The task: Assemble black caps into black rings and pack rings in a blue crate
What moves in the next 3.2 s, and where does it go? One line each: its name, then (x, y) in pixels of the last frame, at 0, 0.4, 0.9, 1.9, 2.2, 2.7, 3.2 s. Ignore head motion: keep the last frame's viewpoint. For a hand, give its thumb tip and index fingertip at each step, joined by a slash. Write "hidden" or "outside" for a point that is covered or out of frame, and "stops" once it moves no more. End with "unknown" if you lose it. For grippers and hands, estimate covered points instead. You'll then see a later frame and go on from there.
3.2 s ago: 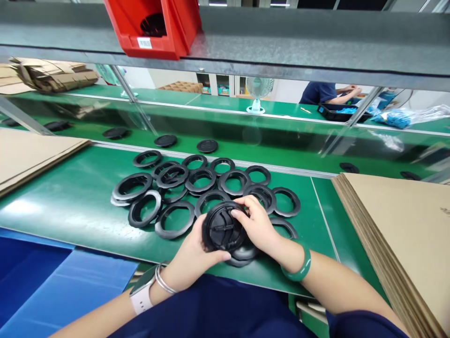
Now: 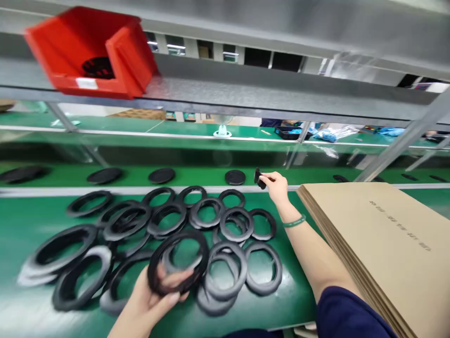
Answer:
black round cap: (259, 178) (196, 263) (200, 263) (197, 267) (201, 272) (197, 270) (251, 182)
black plastic ring: (179, 263) (199, 262) (200, 264) (198, 265) (201, 271) (197, 270) (251, 182)
left hand: (181, 284)/(168, 270) (205, 290)/(191, 263) (203, 293)/(192, 266) (204, 292)/(189, 266) (205, 299)/(186, 262) (190, 278)/(186, 263) (199, 292)/(202, 268)
right hand: (261, 178)/(260, 176) (204, 266)/(199, 265) (206, 268)/(201, 269) (202, 264)/(199, 251) (206, 251)/(208, 246) (196, 279)/(201, 253) (255, 181)/(256, 181)

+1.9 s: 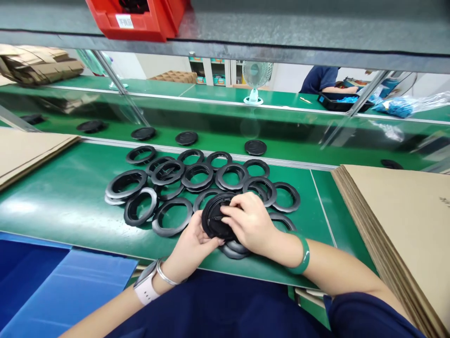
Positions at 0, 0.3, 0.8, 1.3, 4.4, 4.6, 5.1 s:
black round cap: (221, 217) (223, 222) (220, 219) (279, 153) (300, 149) stops
black plastic ring: (221, 217) (223, 222) (219, 220) (279, 153) (300, 150) stops
black round cap: (392, 164) (392, 164) (392, 164) (392, 164) (363, 126) (313, 125) (214, 223)
black plastic ring: (239, 238) (239, 238) (239, 238) (239, 238) hidden (223, 214) (210, 227)
left hand: (225, 238)/(213, 215) (226, 242)/(211, 212) (215, 224)/(211, 213) (221, 237)/(225, 219) unknown
right hand: (225, 216)/(223, 205) (229, 207)/(231, 203) (219, 226)/(224, 207) (286, 150)/(287, 151) (361, 130)/(360, 126) (312, 128)/(309, 123) (223, 225)/(214, 221)

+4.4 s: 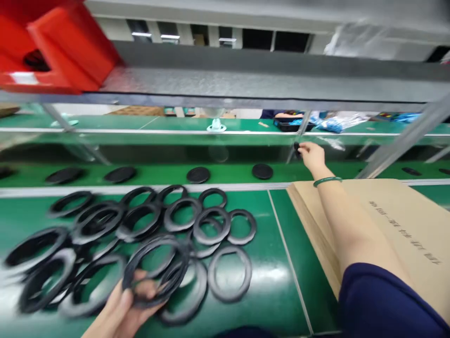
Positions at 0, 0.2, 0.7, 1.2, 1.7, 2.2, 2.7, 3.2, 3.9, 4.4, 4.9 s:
black round cap: (297, 149) (246, 156) (126, 293) (128, 295) (125, 298) (124, 294) (124, 296) (129, 293) (130, 293) (127, 294) (105, 306)
black plastic ring: hidden (130, 285) (96, 308) (97, 307) (92, 308) (83, 307) (88, 306) (86, 305) (86, 305) (75, 308) (42, 323)
right hand: (300, 151)/(299, 147) (251, 157)/(248, 153) (147, 293)/(138, 288) (131, 306)/(126, 305) (129, 304)/(123, 304) (129, 298)/(124, 300) (127, 296)/(126, 300) (127, 295)/(131, 303) (125, 299)/(127, 300) (129, 295)/(125, 288) (121, 291)/(122, 268)

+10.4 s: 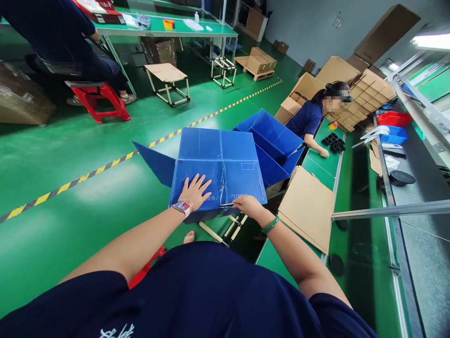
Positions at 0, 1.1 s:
slim utility knife: (229, 205) (256, 200)
left hand: (210, 192)/(211, 180) (210, 221)/(220, 210)
right hand: (234, 205)/(231, 206) (260, 202)/(260, 206)

